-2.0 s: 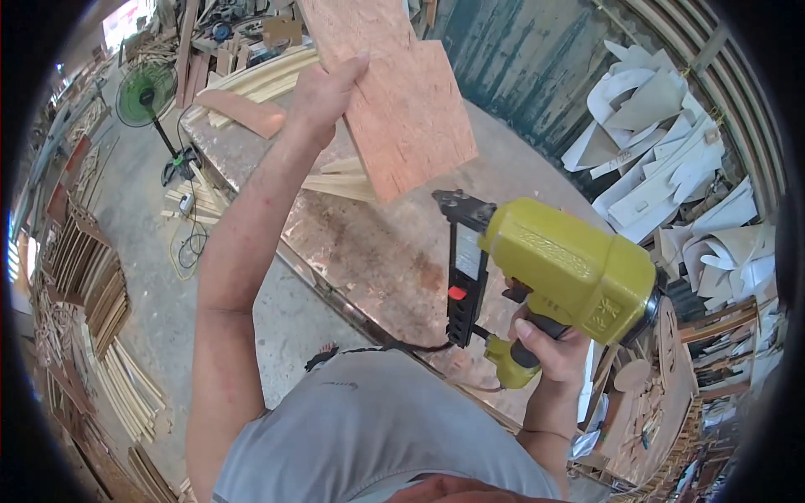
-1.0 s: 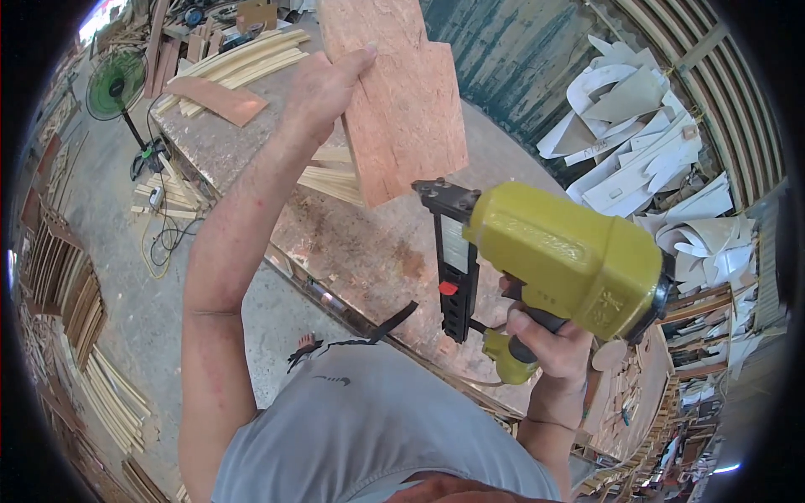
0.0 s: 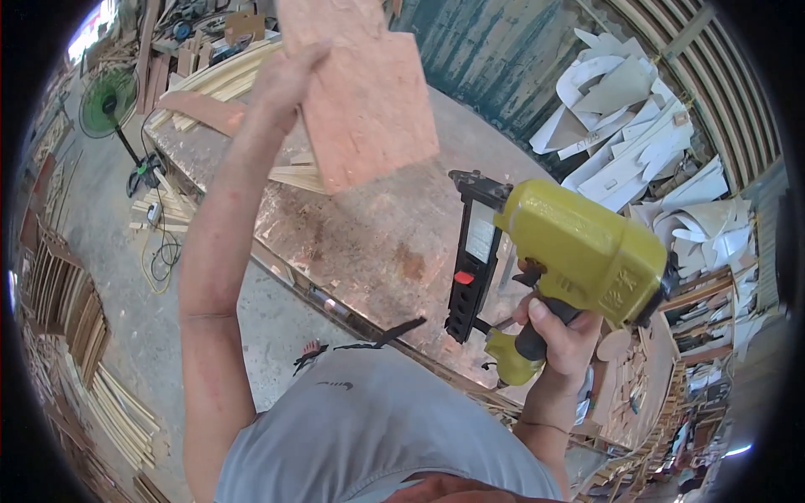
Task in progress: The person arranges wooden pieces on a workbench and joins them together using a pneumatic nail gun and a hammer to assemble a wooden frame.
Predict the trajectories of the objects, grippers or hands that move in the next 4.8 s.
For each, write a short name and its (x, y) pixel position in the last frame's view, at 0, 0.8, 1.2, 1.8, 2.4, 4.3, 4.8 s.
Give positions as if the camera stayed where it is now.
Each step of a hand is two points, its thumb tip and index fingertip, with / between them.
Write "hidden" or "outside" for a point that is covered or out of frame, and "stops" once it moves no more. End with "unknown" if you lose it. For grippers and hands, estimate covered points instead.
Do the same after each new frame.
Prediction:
yellow-green pneumatic nail gun: (566, 251) (520, 208) (530, 210) (510, 211) (510, 208) (464, 273) (464, 273)
dark claw hammer: hidden hidden hidden hidden hidden (525, 300) (491, 198)
curved plywood panel with two pale slats attached: (358, 78) (320, 64) (327, 73) (332, 79) (322, 80) (317, 54) (309, 70)
left hand: (323, 42)/(327, 51) (284, 34)/(298, 40) (290, 38)/(300, 45) (294, 43)/(302, 46) (289, 46)/(299, 53) (271, 27)/(280, 19) (278, 48)/(283, 47)
right hand: (534, 304)/(552, 259) (506, 257)/(513, 218) (513, 257)/(523, 217) (497, 263)/(503, 225) (496, 257)/(503, 219) (477, 321)/(469, 326) (449, 247)/(457, 219)

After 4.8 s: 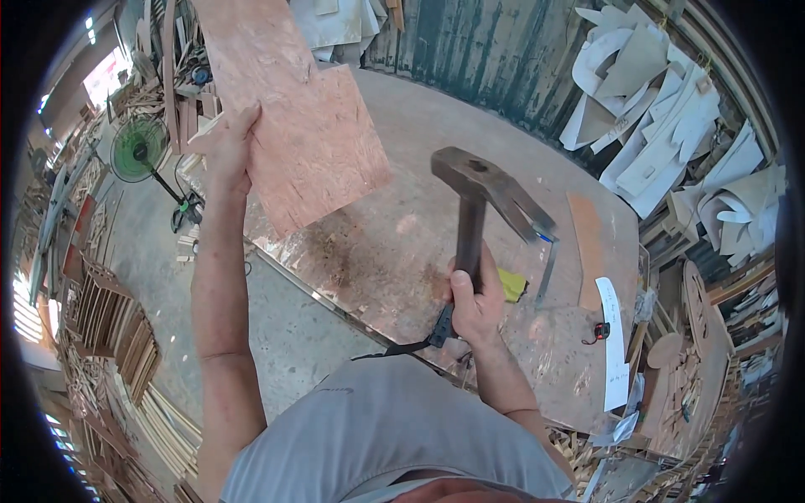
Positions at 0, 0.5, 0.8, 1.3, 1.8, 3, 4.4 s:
dark claw hammer: (473, 220) (517, 240) (440, 248) (543, 378) stops
curved plywood panel with two pale slats attached: (292, 113) (302, 124) (297, 119) (248, 173) (180, 237) (306, 143) (287, 180)
curved notched plywood panel: (199, 143) (199, 143) (199, 143) (199, 143) (199, 143) (199, 143) (291, 126)
left hand: (255, 101)/(264, 96) (266, 106)/(274, 101) (256, 120)/(267, 112) (187, 180)/(209, 162) (216, 253)/(225, 259) (279, 177)/(283, 181) (264, 180)/(272, 181)
right hand: (456, 272)/(465, 240) (473, 285)/(486, 252) (429, 283)/(439, 263) (516, 382)/(534, 382) (389, 301)/(390, 261) (358, 270)/(368, 250) (272, 239)/(289, 213)

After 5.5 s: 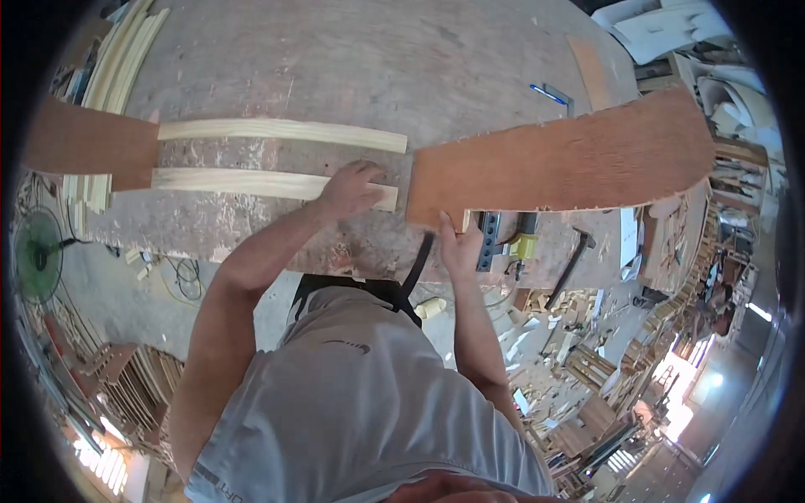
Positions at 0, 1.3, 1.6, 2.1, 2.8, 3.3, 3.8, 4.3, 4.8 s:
yellow-green pneumatic nail gun: (522, 233) (522, 233) (522, 233) (522, 233) (522, 233) (522, 233) (519, 237) (478, 275) (460, 292)
curved notched plywood panel: (553, 163) (418, 191) (420, 196) (409, 203) hidden hidden hidden hidden hidden
left hand: (384, 192)/(383, 170) (396, 211)/(388, 178) (397, 211)/(388, 180) (386, 200)/(387, 186) (413, 216)/(403, 193) (404, 188)/(395, 173) (402, 180)/(396, 159) (391, 184)/(387, 170) (401, 187)/(389, 170)
right hand: (446, 215)/(456, 206) (408, 197)/(412, 188) (409, 193)/(413, 182) (403, 206)/(401, 197) (418, 211)/(402, 192) (404, 202)/(398, 184) (528, 178)/(540, 169) (474, 251)/(467, 238) (459, 247)/(452, 241)

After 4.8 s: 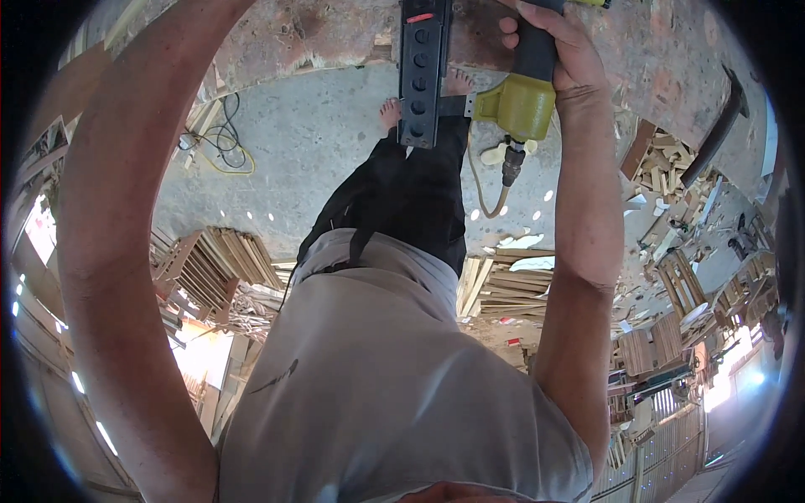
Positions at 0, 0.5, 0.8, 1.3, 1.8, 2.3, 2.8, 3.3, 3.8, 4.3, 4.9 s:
yellow-green pneumatic nail gun: (522, 57) (516, 64) (516, 63) (517, 63) outside outside outside outside outside outside outside
right hand: (524, 1)/outside outside outside outside (546, 6)/outside outside outside outside outside outside outside

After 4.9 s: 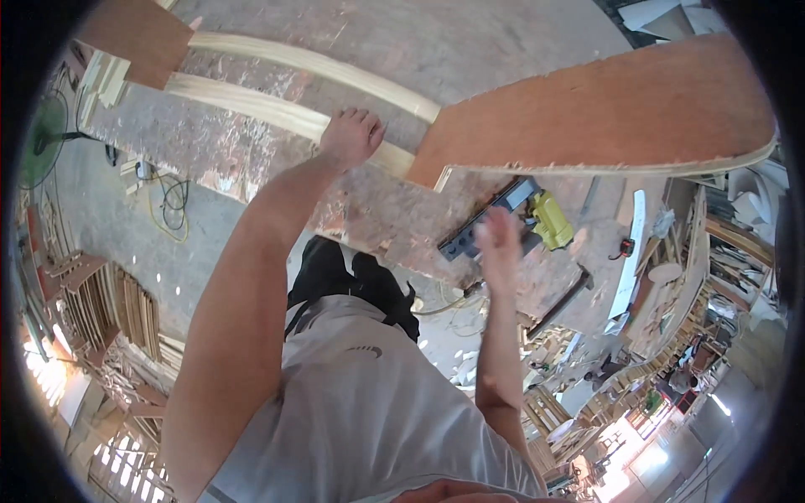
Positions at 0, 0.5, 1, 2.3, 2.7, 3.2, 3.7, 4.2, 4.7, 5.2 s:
yellow-green pneumatic nail gun: (543, 216) (543, 216) (543, 216) (546, 224) (566, 241) (532, 214) (490, 186) (445, 213) (397, 243) (489, 202)
curved notched plywood panel: (591, 116) (576, 247) (491, 245) (528, 147) stops
left hand: (379, 131)/(372, 126) (409, 151)/(430, 130) (408, 157)/(433, 139) (404, 135)/(421, 123) (419, 116)/(428, 113) (415, 109)/(429, 106) (421, 120)/(438, 118) (412, 114)/(430, 110) (410, 112)/(427, 107) (407, 105)/(419, 97)
right hand: (479, 229)/(500, 208) (404, 229)/(407, 222) (390, 261)/(393, 257) (511, 250)/(518, 256) (509, 233)/(514, 231) (476, 215)/(470, 201) (470, 206)/(465, 197) (467, 205)/(463, 199) (471, 206)/(463, 199) (467, 217)/(457, 208)

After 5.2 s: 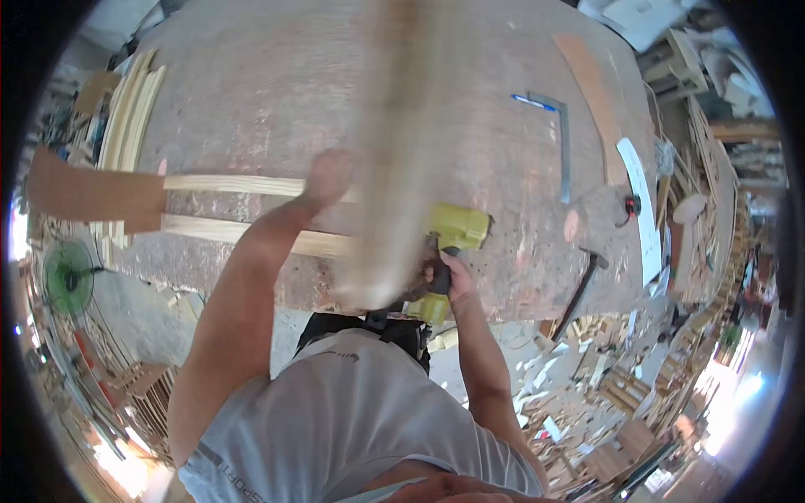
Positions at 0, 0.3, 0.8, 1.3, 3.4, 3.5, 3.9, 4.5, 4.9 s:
yellow-green pneumatic nail gun: (453, 233) (443, 228) (422, 303) (422, 303) (582, 424) (565, 450) outside outside outside
curved plywood panel with two pale slats attached: (94, 195) (94, 195) (94, 195) (94, 195) (99, 260) (93, 250) (90, 251) (95, 257) (100, 261)
curved notched plywood panel: (400, 151) (400, 151) (400, 151) (400, 151) (101, 313) (99, 312) (107, 307) (103, 300) (97, 296)
left hand: (353, 172)/(360, 159) (347, 166)/(351, 152) (336, 161)/(331, 145) (337, 162)/(332, 145) (102, 381)/(86, 304) (93, 379)/(79, 301) (99, 372)/(83, 298) (96, 373)/(91, 300) (103, 375)/(101, 311)
right hand: (444, 252)/(436, 246) (439, 247)/(430, 240) (443, 248)/(435, 241) (444, 242)/(443, 235) (545, 460)/(561, 398) (528, 475)/(540, 423) (481, 502)/(463, 470) outside/(461, 490) outside

